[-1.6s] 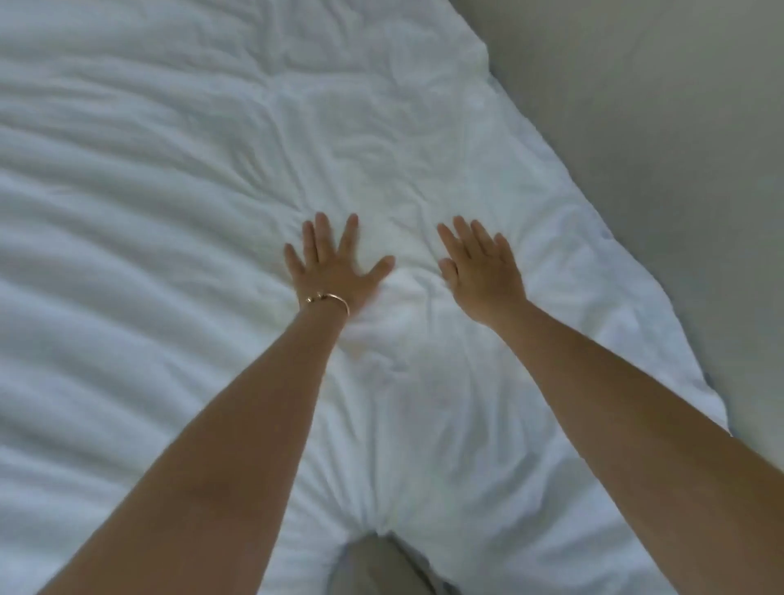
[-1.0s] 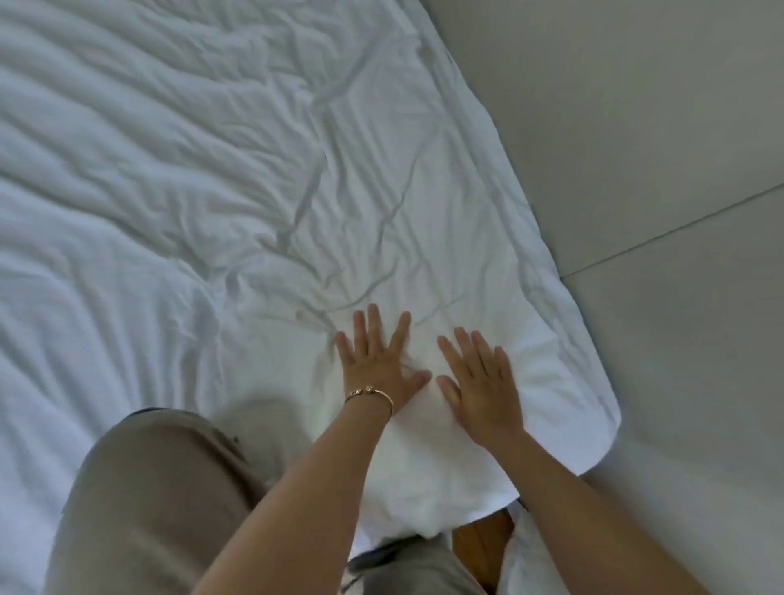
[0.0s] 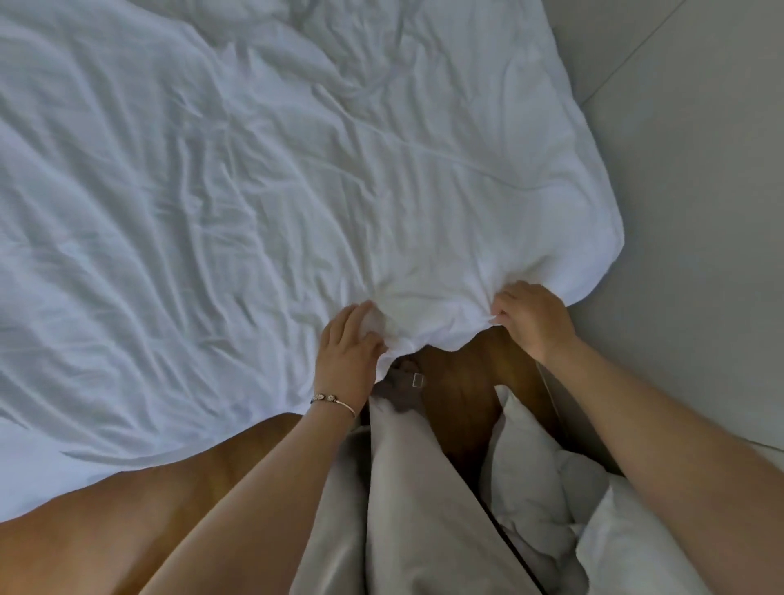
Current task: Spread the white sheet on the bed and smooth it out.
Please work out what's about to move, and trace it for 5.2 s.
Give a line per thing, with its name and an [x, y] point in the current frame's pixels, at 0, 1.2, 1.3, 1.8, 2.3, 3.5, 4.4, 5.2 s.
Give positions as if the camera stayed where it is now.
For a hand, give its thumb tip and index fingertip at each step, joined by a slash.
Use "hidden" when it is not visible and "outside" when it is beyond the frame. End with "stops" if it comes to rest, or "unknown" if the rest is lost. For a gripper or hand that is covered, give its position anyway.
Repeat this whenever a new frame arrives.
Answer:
white bed sheet: [282, 196] [392, 71] [418, 47] [463, 64] [393, 116] [29, 285] outside outside
left hand: [375, 355]/[376, 353] [555, 154]/[566, 140] [562, 156]/[580, 134] [586, 156]/[597, 156] [503, 223]/[498, 193] [13, 455]/[54, 414] outside outside
right hand: [502, 323]/[508, 322] [581, 215]/[591, 230] [597, 221]/[612, 247] [621, 277]/[614, 298] [535, 258]/[539, 224] [118, 512]/[121, 437] outside outside

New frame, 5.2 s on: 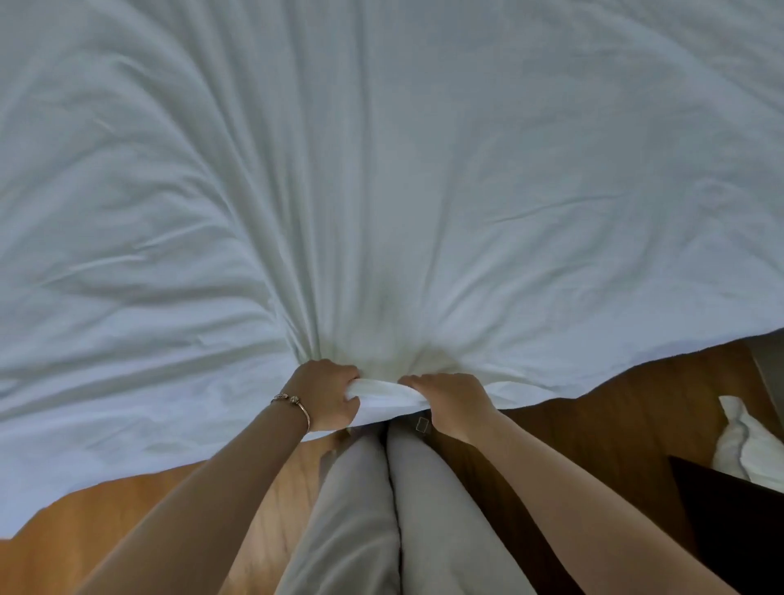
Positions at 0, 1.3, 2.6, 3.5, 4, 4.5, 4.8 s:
white bed sheet: [392, 184] [178, 222] [25, 280] outside outside outside outside
left hand: [354, 396]/[354, 385] [140, 412]/[175, 393] outside outside outside outside outside
right hand: [432, 400]/[398, 375] [257, 403]/[249, 363] outside outside outside outside outside

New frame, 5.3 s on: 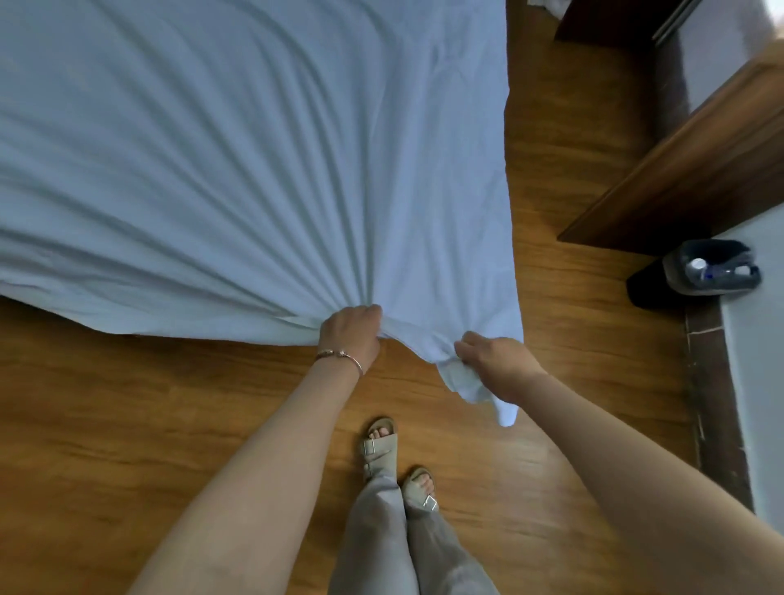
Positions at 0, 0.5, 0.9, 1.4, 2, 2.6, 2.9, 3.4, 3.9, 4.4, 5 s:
white bed sheet: [270, 147] [249, 158] [148, 117] [110, 78] outside outside outside outside outside outside outside
left hand: [359, 327]/[371, 320] [310, 344]/[320, 338] [132, 254]/[150, 219] [92, 232]/[96, 233] outside outside outside outside outside outside outside
right hand: [483, 376]/[469, 364] [390, 345]/[376, 331] [221, 263]/[222, 232] [191, 247]/[178, 249] outside outside outside outside outside outside outside

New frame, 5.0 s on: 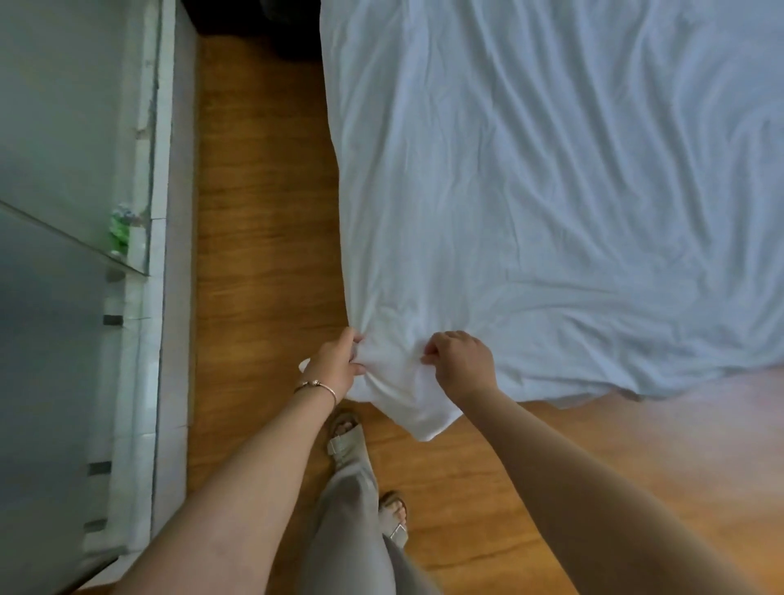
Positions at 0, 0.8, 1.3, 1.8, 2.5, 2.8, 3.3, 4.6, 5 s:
white bed sheet: [564, 196] [559, 195] [571, 199] [621, 169] [576, 209] [576, 209] [576, 209] outside outside
left hand: [359, 368]/[359, 341] [326, 406]/[334, 393] [431, 397]/[454, 373] [457, 366]/[460, 364] [355, 105]/[348, 120] outside outside outside outside
right hand: [432, 351]/[430, 352] [434, 391]/[422, 393] [509, 412]/[493, 362] [511, 353]/[483, 343] [419, 155]/[427, 158] [389, 35]/[398, 44] outside outside outside

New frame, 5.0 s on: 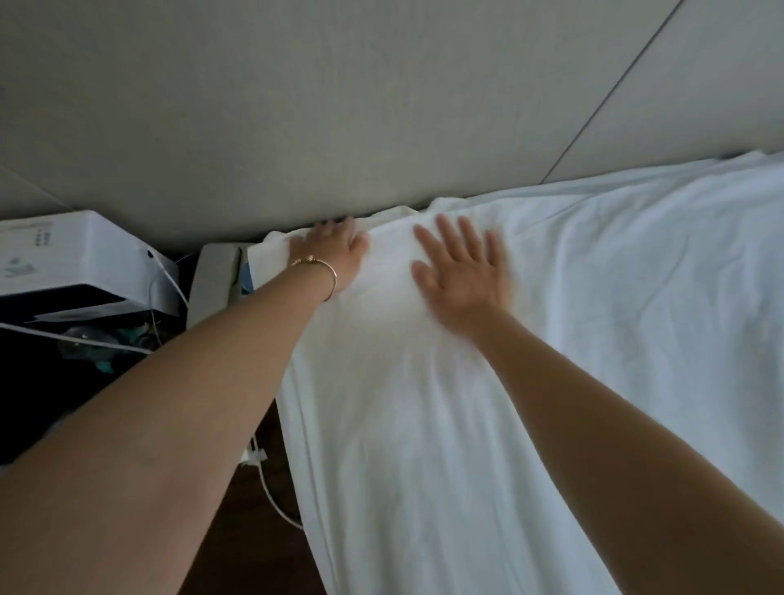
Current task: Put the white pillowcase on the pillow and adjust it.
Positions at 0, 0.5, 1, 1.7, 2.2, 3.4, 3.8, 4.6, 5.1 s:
white bed sheet: [539, 380] [523, 384] [534, 418] [554, 482] [546, 474] [564, 515] [573, 560] outside outside
left hand: [363, 233]/[348, 216] [396, 267]/[355, 226] [363, 323]/[361, 312] [410, 352]/[390, 364] [368, 372]/[378, 292] [411, 409]/[394, 344] [417, 431]/[404, 381] [432, 523]/[414, 474] [439, 542]/[420, 442]
right hand: [420, 264]/[420, 226] [407, 264]/[431, 197] [465, 297]/[462, 268] [466, 377]/[437, 348] [434, 336]/[454, 264] [448, 398]/[469, 349] [449, 417]/[469, 373] [480, 538]/[485, 498] [478, 523]/[498, 440]

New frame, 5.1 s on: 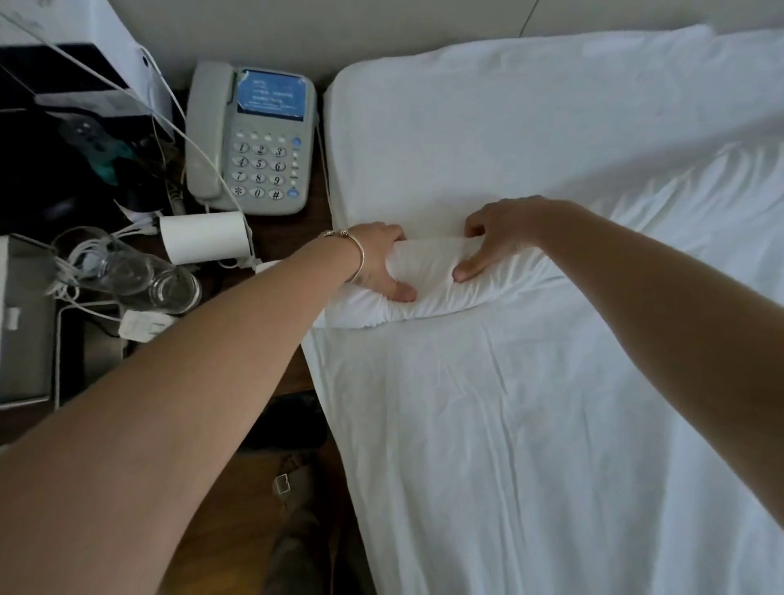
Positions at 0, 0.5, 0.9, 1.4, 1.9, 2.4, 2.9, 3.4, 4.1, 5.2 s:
white bed sheet: [551, 380] [576, 440] [607, 487] [648, 500] [633, 569] outside outside outside outside outside
left hand: [417, 301]/[402, 245] [420, 337]/[424, 278] [443, 342]/[440, 335] [473, 420]/[448, 337] [468, 455]/[460, 385] [500, 516]/[480, 451] [520, 526]/[478, 438] [515, 577]/[484, 469] outside/[481, 588] outside
right hand: [450, 278]/[469, 241] [454, 329]/[492, 292] [471, 384]/[498, 345] [509, 386]/[517, 322] [502, 448]/[544, 393] [504, 484]/[558, 472] [550, 567]/[565, 480] [508, 557]/[557, 501] outside/[523, 508] outside/[557, 588]

